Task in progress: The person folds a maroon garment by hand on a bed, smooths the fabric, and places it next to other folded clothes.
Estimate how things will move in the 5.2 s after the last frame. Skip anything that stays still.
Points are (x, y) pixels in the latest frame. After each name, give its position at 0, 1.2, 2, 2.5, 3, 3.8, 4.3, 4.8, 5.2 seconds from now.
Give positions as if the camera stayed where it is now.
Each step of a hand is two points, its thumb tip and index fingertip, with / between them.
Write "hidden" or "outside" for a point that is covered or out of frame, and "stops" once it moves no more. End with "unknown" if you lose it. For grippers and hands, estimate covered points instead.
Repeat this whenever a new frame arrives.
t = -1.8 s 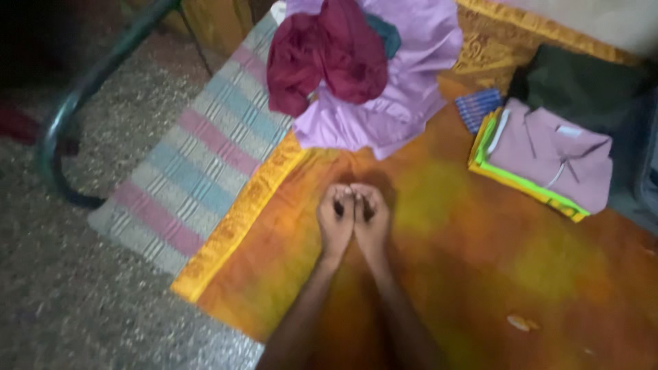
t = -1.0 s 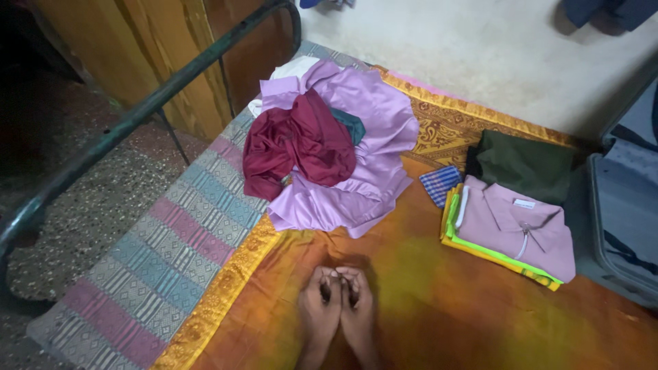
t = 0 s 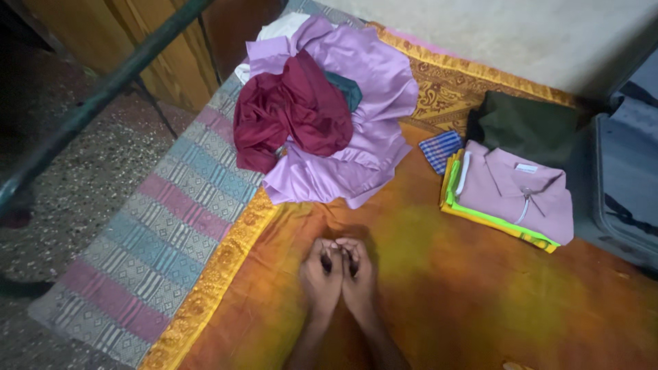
maroon trousers: (294, 111) (287, 111) (318, 175) (377, 256) (434, 345) (475, 334) outside outside (594, 357)
left hand: (334, 245)/(333, 249) (320, 214)/(322, 213) (316, 215)/(320, 211) (327, 215)/(316, 214) outside (553, 298)/(543, 280) (595, 294)/(589, 286) outside (638, 300)/(626, 288)
right hand: (342, 251)/(340, 242) (328, 116)/(337, 101) (454, 256)/(450, 248) outside outside (522, 366)/(549, 354) outside outside outside

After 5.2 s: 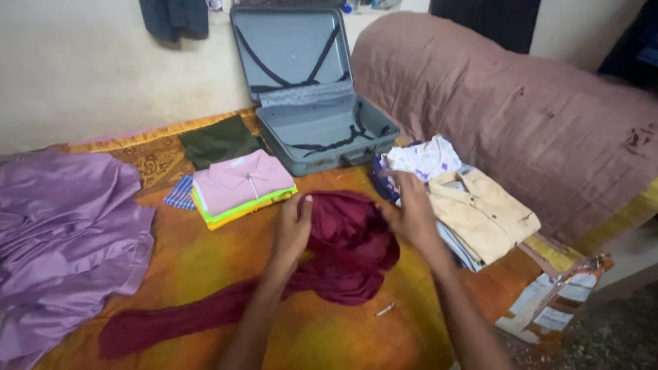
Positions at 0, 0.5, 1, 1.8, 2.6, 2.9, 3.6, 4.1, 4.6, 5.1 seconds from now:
maroon trousers: (334, 247) (332, 269) (342, 309) (346, 318) (351, 301) (343, 310) (336, 308) (342, 313) (336, 319) (341, 318)
left hand: (311, 199)/(308, 198) (430, 308)/(422, 297) (317, 288)/(296, 272) (281, 342)/(277, 344) (336, 363)/outside (316, 339)/(313, 352) (329, 311)/(314, 320) outside (316, 295)/(292, 286) (341, 357)/(340, 353)
right hand: (389, 203)/(388, 172) (362, 291)/(352, 274) (348, 317)/(344, 297) (329, 318)/(333, 292) (354, 369)/(365, 331) (371, 369)/(375, 346) outside/(382, 350) (363, 354)/(374, 321) (349, 332)/(360, 301) (310, 271)/(315, 242)

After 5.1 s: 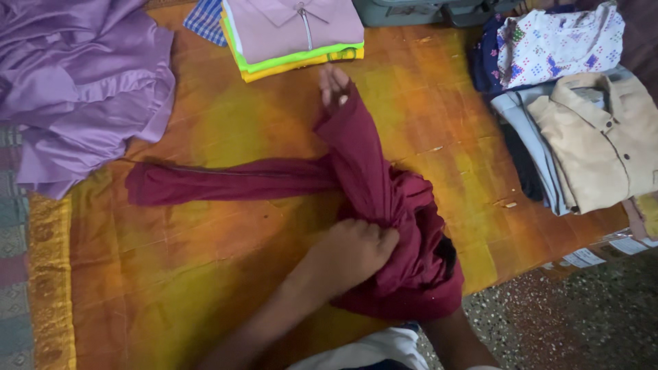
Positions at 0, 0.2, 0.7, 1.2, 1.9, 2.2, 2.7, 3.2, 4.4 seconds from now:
maroon trousers: (389, 214) (390, 222) (387, 219) (383, 214) (317, 173) (303, 168) (295, 160) (271, 142) (244, 194)
left hand: (377, 248)/(378, 245) (398, 286)/(400, 277) (411, 300)/(399, 253) (384, 268)/(383, 255) (230, 80)/(226, 79) (141, 94)/(132, 93) (298, 182)/(310, 130) (197, 167)/(202, 140) (212, 305)/(211, 248)
right hand: (366, 154)/(373, 116) (364, 100)/(353, 59) (363, 76)/(339, 42) (378, 75)/(338, 45) (326, 156)/(298, 135) (405, 178)/(397, 156) (403, 183)/(399, 161) (436, 140)/(420, 148) (423, 139)/(410, 143)

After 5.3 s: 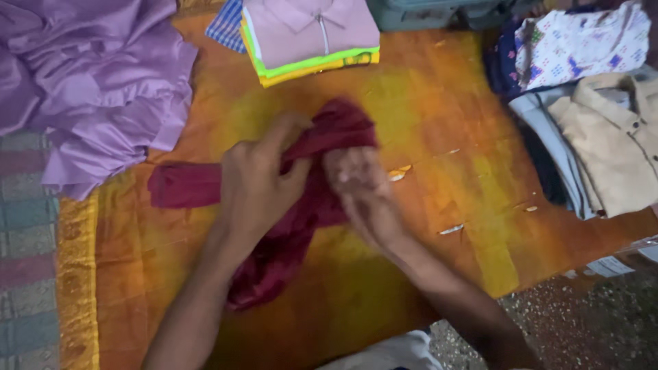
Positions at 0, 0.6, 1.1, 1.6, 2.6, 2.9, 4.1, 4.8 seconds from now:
maroon trousers: (303, 190) (325, 164) (373, 186) (368, 164) (395, 175) (399, 167) (401, 174) (404, 177)
left hand: (305, 151)/(303, 122) (364, 166)/(354, 154) (477, 301)/(483, 293) (388, 156)/(376, 165) (414, 258)/(403, 252) (389, 212)/(374, 212) (411, 187)/(394, 194) (425, 193)/(397, 175)
right hand: (340, 195)/(348, 170) (366, 167)/(361, 165) (377, 170)/(373, 165) (385, 146)/(380, 137) (381, 139)/(378, 124) (398, 187)/(397, 170) (420, 235)/(424, 211) (425, 239)/(431, 212)

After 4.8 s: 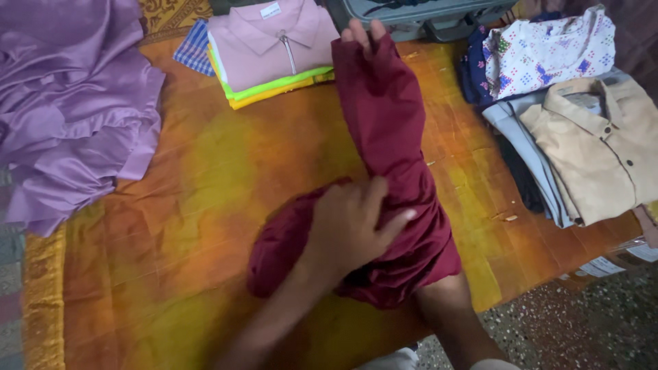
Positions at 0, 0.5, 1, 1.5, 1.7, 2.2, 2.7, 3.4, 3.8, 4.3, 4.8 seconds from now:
maroon trousers: (386, 195) (387, 212) (378, 197) (324, 177) (306, 174) (308, 189) (299, 173) (288, 177) (292, 179) (286, 188) (293, 183)
left hand: (405, 214)/(377, 196) (408, 265)/(396, 261) (356, 219)/(363, 197) (266, 88)/(257, 76) (205, 95)/(193, 79) (295, 214)/(291, 132) (253, 205)/(228, 133) (231, 187)/(224, 137) (302, 171)/(300, 167) (230, 154)/(228, 149) (210, 169)/(191, 158)
right hand: (410, 256)/(416, 228) (406, 70)/(390, 36) (417, 59)/(390, 26) (313, 124)/(298, 106) (309, 148)/(296, 131) (319, 160)/(310, 145) (360, 146)/(357, 132) (418, 131)/(408, 131) (414, 125)/(395, 124) (466, 101)/(464, 104) (394, 171)/(388, 131)

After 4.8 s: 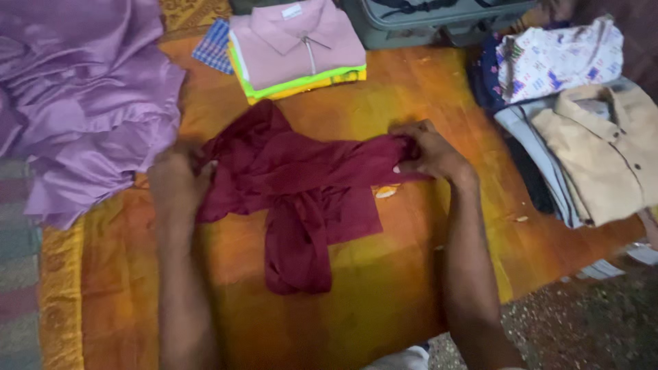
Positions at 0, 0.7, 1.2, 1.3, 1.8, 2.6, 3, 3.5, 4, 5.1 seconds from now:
maroon trousers: (298, 180) (291, 173) (268, 190) (270, 189) (267, 196) (273, 206) (283, 238) (266, 192) (270, 225) (270, 225)
left hand: (215, 165)/(197, 155) (128, 131)/(113, 147) (141, 216)/(127, 203) (147, 208)/(124, 199) (74, 215)/(106, 206) (77, 238)/(58, 209) (184, 205)/(169, 188) (128, 198)/(112, 189) (206, 242)/(195, 191) (170, 294)/(143, 290)
right hand: (397, 169)/(392, 130) (503, 101)/(507, 102) (416, 167)/(422, 140) (380, 181)/(383, 146) (405, 146)/(406, 143) (464, 207)/(444, 183) (376, 195)/(367, 171) (423, 163)/(416, 149) (389, 202)/(385, 172) (347, 248)/(343, 239)

